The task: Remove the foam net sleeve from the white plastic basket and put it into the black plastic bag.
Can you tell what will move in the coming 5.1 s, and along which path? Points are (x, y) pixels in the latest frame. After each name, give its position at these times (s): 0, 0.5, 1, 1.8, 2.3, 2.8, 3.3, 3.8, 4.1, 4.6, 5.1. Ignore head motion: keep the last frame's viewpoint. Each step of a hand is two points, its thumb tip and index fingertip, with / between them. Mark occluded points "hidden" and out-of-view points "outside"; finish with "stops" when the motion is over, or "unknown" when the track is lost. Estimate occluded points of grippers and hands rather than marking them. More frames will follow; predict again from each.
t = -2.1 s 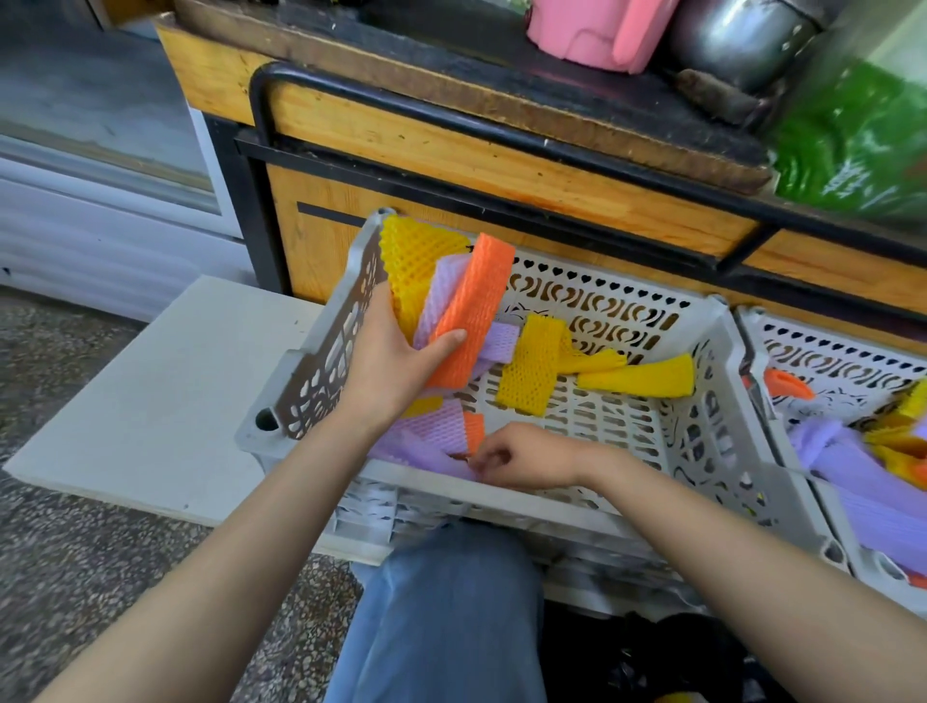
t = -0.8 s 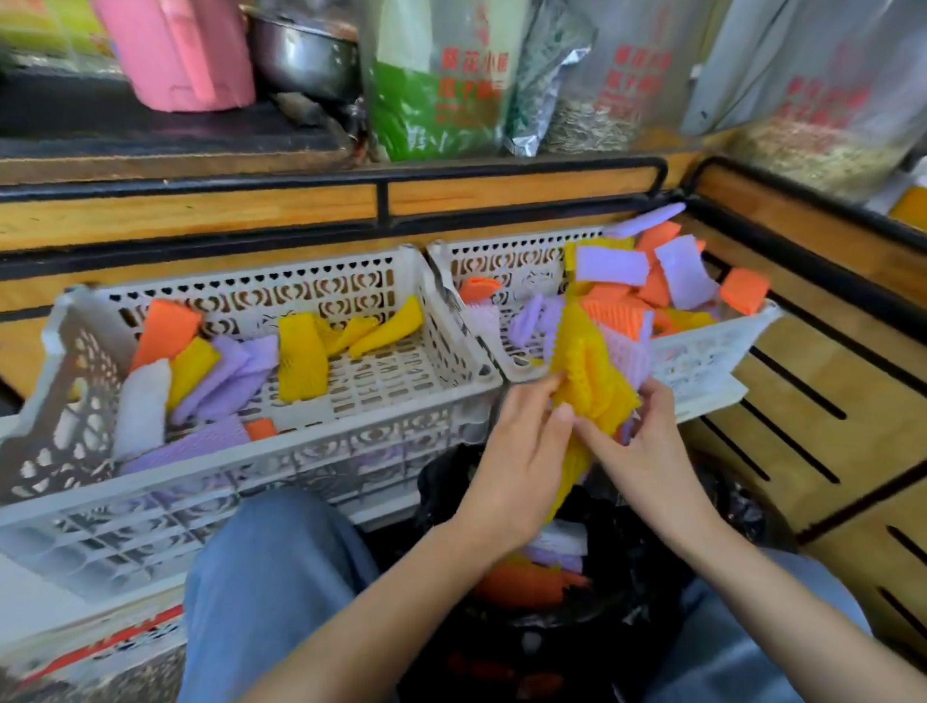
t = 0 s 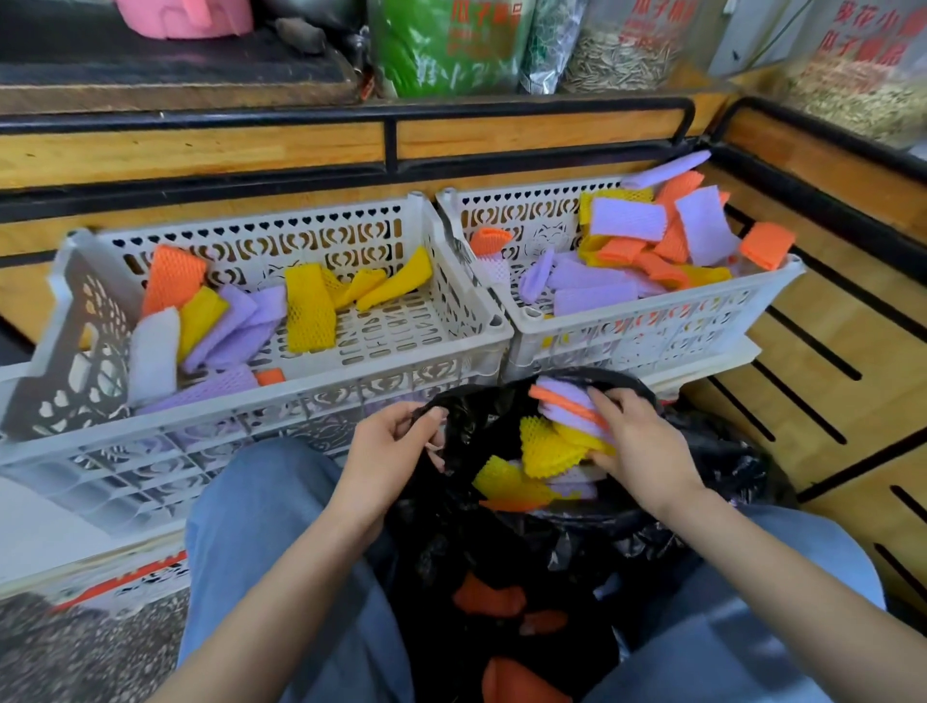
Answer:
bunch of yellow, purple and orange foam sleeves: (562, 432) (525, 481) (544, 473) stops
purple foam sleeve: (569, 394) (533, 456) (566, 441) stops
yellow foam sleeve: (309, 307) (309, 307) (309, 307) (314, 306) (319, 340) (318, 347) (296, 289) (245, 290) (243, 291) (245, 289) (244, 303)
yellow foam sleeve: (397, 281) (397, 281) (397, 281) (387, 290) (391, 309) (402, 347) (337, 265) (265, 256) (267, 277) (262, 280) (256, 293)
crumpled yellow foam sleeve: (355, 286) (355, 286) (355, 286) (355, 286) (355, 286) (355, 286) (355, 286) (355, 286) (355, 286) (355, 311) (305, 249)
black plastic bag: (558, 529) (554, 521) (556, 473) stops
left hand: (436, 408)/(446, 420) (428, 410)/(431, 422) (356, 349)/(358, 342) (339, 344)/(321, 309) (323, 354)/(327, 354) (318, 363)/(284, 332) (296, 295)/(285, 278) (225, 270)/(251, 277) (253, 263)/(253, 266) (248, 266)/(246, 264) (243, 282)/(232, 287)
right hand: (585, 452)/(589, 382) (544, 500)/(541, 463) (430, 330)/(425, 305) (417, 294)/(404, 276) (393, 315)/(395, 300) (387, 337)/(390, 318) (335, 250)/(330, 249) (267, 242)/(258, 242) (271, 257)/(274, 259) (354, 316)/(357, 299) (308, 251)/(313, 258)

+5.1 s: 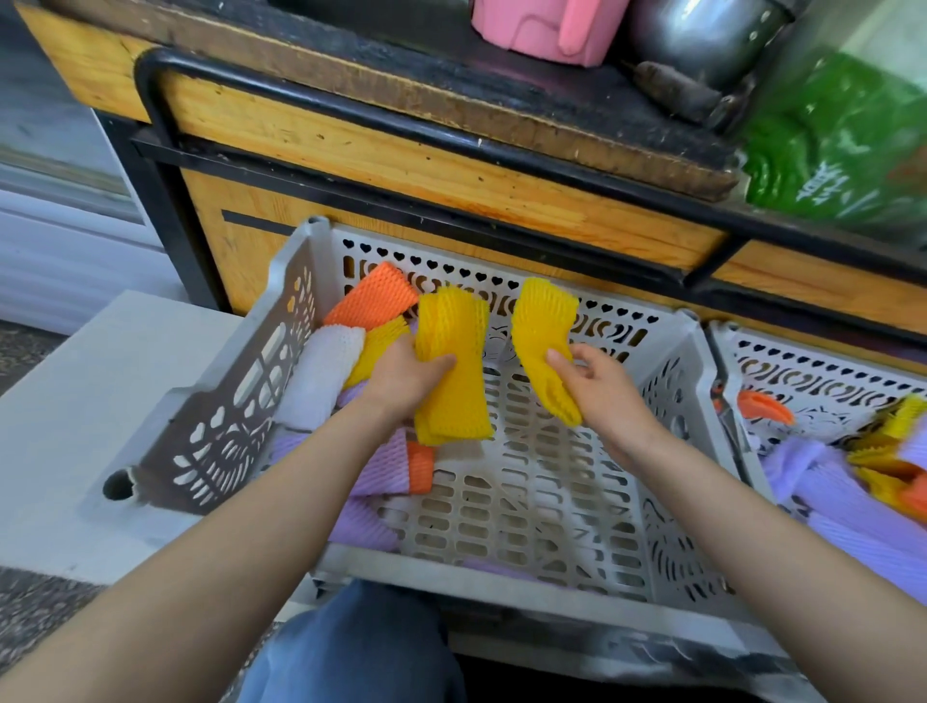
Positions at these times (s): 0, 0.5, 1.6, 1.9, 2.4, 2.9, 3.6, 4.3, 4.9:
yellow foam sleeve: (437, 365) (463, 368) (448, 392) (441, 406) (545, 431) (892, 693) outside outside outside
yellow foam sleeve: (458, 362) (475, 368) (460, 393) (456, 401) (559, 428) (897, 668) outside outside outside
crumpled yellow foam sleeve: (546, 348) (495, 361) (475, 384) (472, 389) (572, 428) (909, 651) outside outside outside
purple foam sleeve: (500, 568) hidden (521, 569) (547, 473) (632, 420) outside outside outside outside
left hand: (453, 349)/(433, 341) (493, 339)/(482, 340) (482, 360)/(458, 360) (480, 375)/(451, 373) (597, 395)/(576, 375) outside outside outside (419, 408)/(412, 358)
right hand: (546, 349)/(541, 352) (514, 341)/(514, 377) (507, 565)/(506, 583) (538, 427)/(528, 416) (651, 368)/(649, 366) outside/(924, 600) outside outside (592, 456)/(598, 401)

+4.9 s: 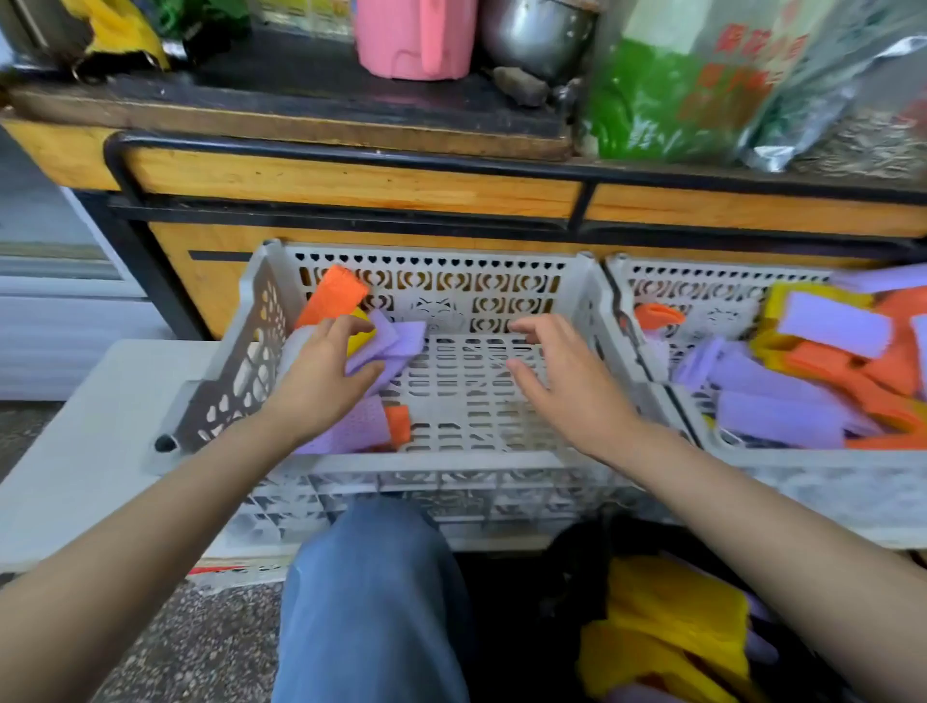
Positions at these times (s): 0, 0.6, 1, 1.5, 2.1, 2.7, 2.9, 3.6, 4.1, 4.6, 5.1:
white foam sleeve: (295, 348) hidden hidden hidden (659, 331) (766, 487) (706, 466) (669, 503) (719, 603) (699, 629) (626, 570)
bunch of yellow and purple foam sleeves: (380, 345) (376, 347) (374, 329) (437, 267) (745, 273) outside (865, 589) (682, 595) (672, 677) stops
black plastic bag: (666, 616) (666, 616) (666, 616) (666, 616) (666, 616) (666, 616) (666, 616) (666, 616) (666, 616) outside outside
left hand: (374, 357)/(362, 324) (359, 372)/(326, 327) (338, 335)/(322, 327) (415, 300)/(403, 269) (628, 317)/(638, 237) (722, 401)/(689, 391) (675, 392)/(645, 375) (635, 435)/(613, 424) (691, 527)/(663, 515) (585, 576)/(586, 592) (573, 535)/(574, 560)
right hand: (496, 353)/(497, 317) (399, 347)/(422, 336) (393, 324)/(391, 325) (432, 274)/(433, 279) (704, 276)/(699, 273) outside (896, 586)/(917, 551) (675, 663)/(688, 554) (741, 580)/(738, 535) (709, 654)/(684, 606) (641, 586)/(638, 562)

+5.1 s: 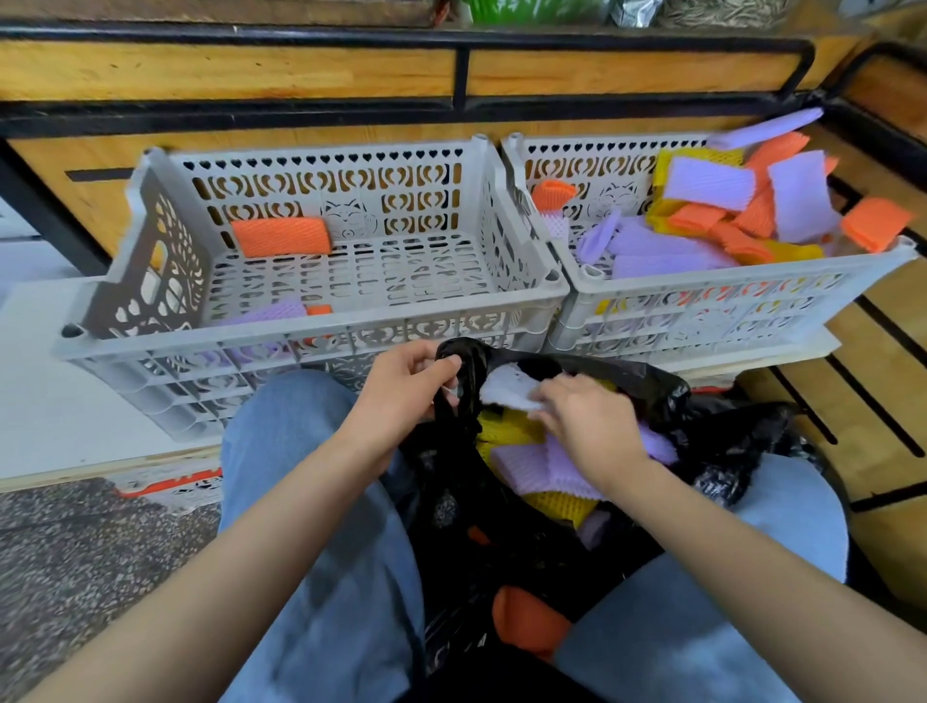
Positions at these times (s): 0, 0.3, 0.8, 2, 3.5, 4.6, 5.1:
white foam sleeve: (514, 388) (536, 422) (541, 415) stops
orange foam sleeve: (281, 236) (281, 236) (281, 236) (281, 236) hidden (307, 213) (321, 177)
pair of purple and orange foam sleeves: (275, 312) (275, 312) (275, 312) (228, 213) (231, 214) (197, 210) (262, 184)
purple foam sleeve: (267, 360) (267, 360) (267, 360) (267, 360) (296, 195) (238, 217) (296, 197)
black plastic bag: (550, 493) (553, 489) (646, 417) stops
left hand: (458, 356)/(457, 372) (449, 362)/(446, 373) (328, 262)/(335, 252) (230, 209)/(213, 207) (226, 198)/(218, 212) (228, 213)/(188, 211) (297, 181)/(283, 187)
right hand: (532, 403)/(531, 388) (520, 437)/(519, 421) (428, 235)/(425, 218) (309, 350)/(273, 332) (305, 209)/(303, 207) (318, 211)/(327, 207) (327, 215)/(321, 192)

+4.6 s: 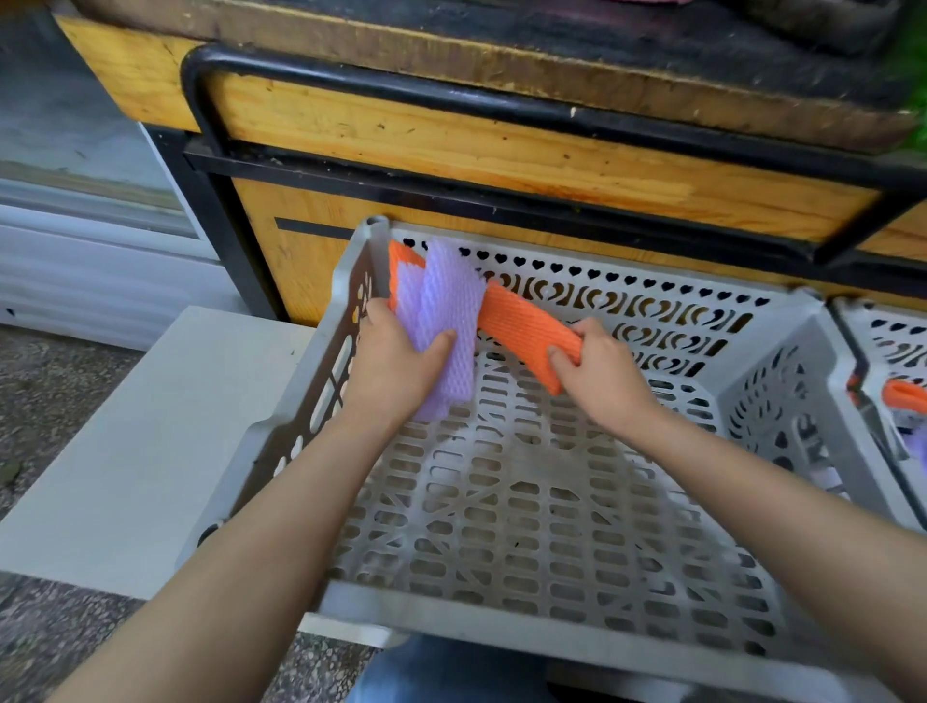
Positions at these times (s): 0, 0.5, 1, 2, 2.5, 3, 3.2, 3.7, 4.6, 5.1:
orange foam sleeve: (529, 333) (623, 348) outside outside outside outside outside outside outside outside
pair of purple and orange foam sleeves: (411, 319) (541, 341) outside outside outside outside outside hidden outside outside
purple foam sleeve: (449, 326) (563, 350) outside outside outside outside outside outside outside outside
left hand: (444, 324)/(394, 305) (574, 336)/(539, 326) outside/(874, 365) outside outside outside/(926, 353) outside outside outside outside
right hand: (551, 341)/(560, 335) (618, 418)/(619, 376) outside outside (904, 563)/(909, 539) outside outside outside outside outside

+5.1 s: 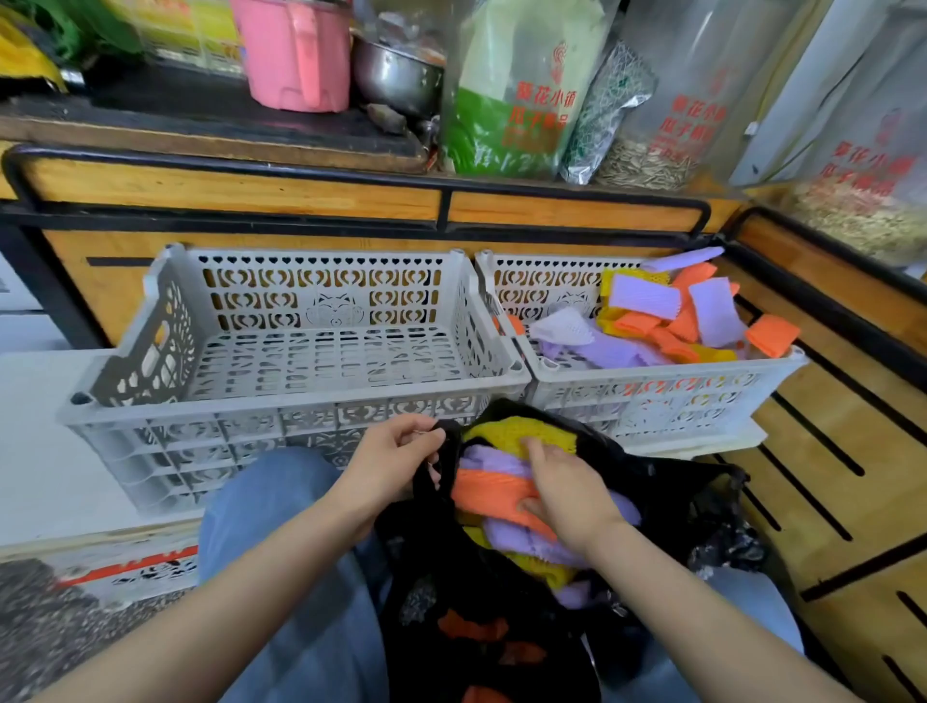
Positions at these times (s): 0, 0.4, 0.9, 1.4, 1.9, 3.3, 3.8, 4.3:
orange foam sleeve: (492, 478) (509, 470) (536, 456) hidden hidden hidden hidden hidden
purple foam sleeve: (492, 464) (502, 467) (520, 473) hidden hidden hidden hidden hidden
yellow foam sleeve: (519, 435) (500, 451) (506, 431) hidden hidden hidden hidden hidden
white foam sleeve: (562, 328) (562, 328) (562, 328) (568, 323) (557, 320) (551, 259) (554, 265) (543, 267)
orange foam sleeve: (636, 323) (636, 323) (636, 323) (636, 323) (624, 324) (573, 271) (573, 278) (564, 281)
purple foam sleeve: (645, 296) (645, 296) (645, 296) (645, 296) (645, 296) (602, 315) (598, 291) (592, 259)
purple foam sleeve: (717, 312) (717, 312) (717, 312) (717, 312) (717, 312) (717, 312) (685, 322) (602, 256)
black plastic bag: (543, 551) (533, 553) (648, 415) stops
left hand: (439, 432)/(443, 428) (437, 431)/(440, 428) (506, 317)/(510, 308) (556, 319)/(546, 297) (558, 319)/(555, 319) (570, 269)/(561, 262) (571, 276)/(560, 268) (562, 278)/(549, 271)
right hand: (516, 499)/(518, 443) (506, 498)/(502, 462) (569, 327)/(563, 314) (613, 349)/(625, 312) (627, 324)/(629, 322) (610, 321)/(615, 300) (684, 328)/(710, 303) (598, 275)/(611, 264)

